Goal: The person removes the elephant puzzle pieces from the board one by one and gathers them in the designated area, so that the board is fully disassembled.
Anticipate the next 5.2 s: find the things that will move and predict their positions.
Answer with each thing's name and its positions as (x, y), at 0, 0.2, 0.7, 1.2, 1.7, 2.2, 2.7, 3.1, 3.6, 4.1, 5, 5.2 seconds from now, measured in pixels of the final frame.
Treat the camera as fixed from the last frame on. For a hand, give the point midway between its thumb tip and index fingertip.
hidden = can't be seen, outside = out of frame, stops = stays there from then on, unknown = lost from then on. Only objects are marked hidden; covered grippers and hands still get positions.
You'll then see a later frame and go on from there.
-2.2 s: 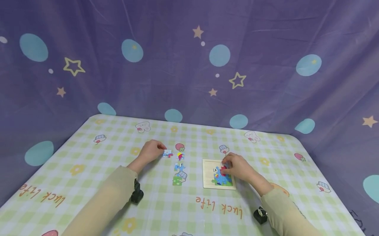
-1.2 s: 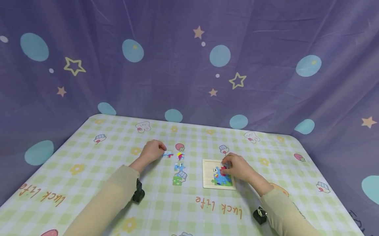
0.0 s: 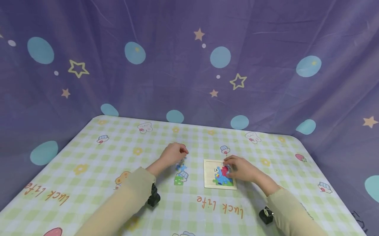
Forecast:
blue puzzle piece with elephant eye: (218, 173) (218, 173) (218, 173) (218, 173) (218, 172) (219, 171) (219, 170) (219, 170) (212, 169) (196, 163) (174, 163) (171, 164)
left hand: (183, 154) (191, 158) (210, 168) (214, 171) (214, 172) (214, 172) (213, 167) (213, 166) (207, 163) (191, 157) (169, 156) (166, 156)

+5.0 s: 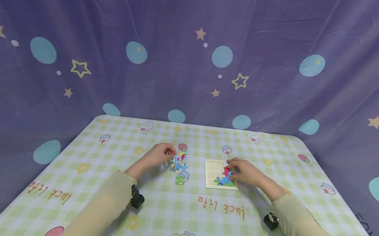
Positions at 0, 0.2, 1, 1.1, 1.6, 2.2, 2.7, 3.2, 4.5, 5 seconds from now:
blue puzzle piece with elephant eye: (175, 163) (172, 164) (168, 165) stops
left hand: (170, 156) (167, 156) (165, 159) (165, 159) (165, 159) (165, 158) (182, 160) (202, 170) (215, 179) (216, 181)

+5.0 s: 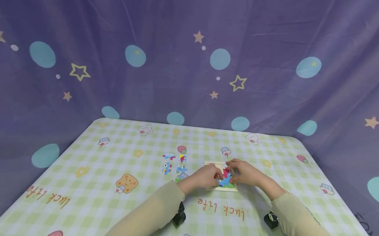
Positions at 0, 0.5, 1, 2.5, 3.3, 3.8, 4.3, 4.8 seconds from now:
blue and green puzzle piece with elephant front legs: (222, 183) (223, 183) (222, 182) (191, 177) (171, 179) (167, 181) stops
left hand: (215, 182) (217, 181) (217, 179) (187, 173) (166, 174) (163, 176) stops

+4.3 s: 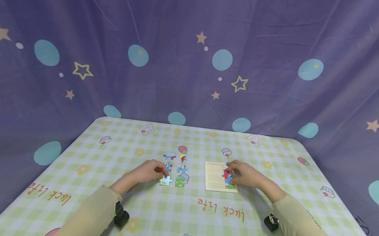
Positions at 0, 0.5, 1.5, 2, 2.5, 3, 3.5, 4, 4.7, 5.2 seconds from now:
left hand: (161, 176) (162, 175) (161, 175) (163, 174) (181, 172) (200, 172) (215, 170) (220, 168) stops

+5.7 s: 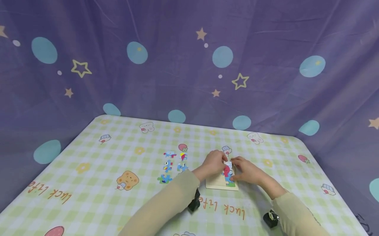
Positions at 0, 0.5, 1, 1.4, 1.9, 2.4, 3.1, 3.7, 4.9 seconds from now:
pale blue and red corner puzzle piece: (228, 166) (227, 166) (218, 166) (207, 164) (192, 160) (178, 156) (161, 153) (157, 152) (157, 154)
left hand: (222, 163) (220, 162) (213, 161) (202, 159) (187, 155) (174, 151) (157, 147) (154, 147) (154, 148)

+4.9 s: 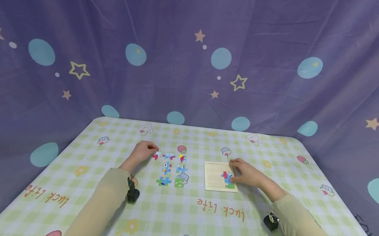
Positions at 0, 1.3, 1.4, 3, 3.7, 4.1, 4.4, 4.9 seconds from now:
red and blue puzzle piece with elephant back: (227, 176) (227, 176) (227, 176) (228, 175) (229, 175) (227, 174) (218, 173) (200, 169)
left hand: (153, 150) (187, 159) (192, 161) (221, 174) (222, 172) (220, 170) (212, 169) (194, 166)

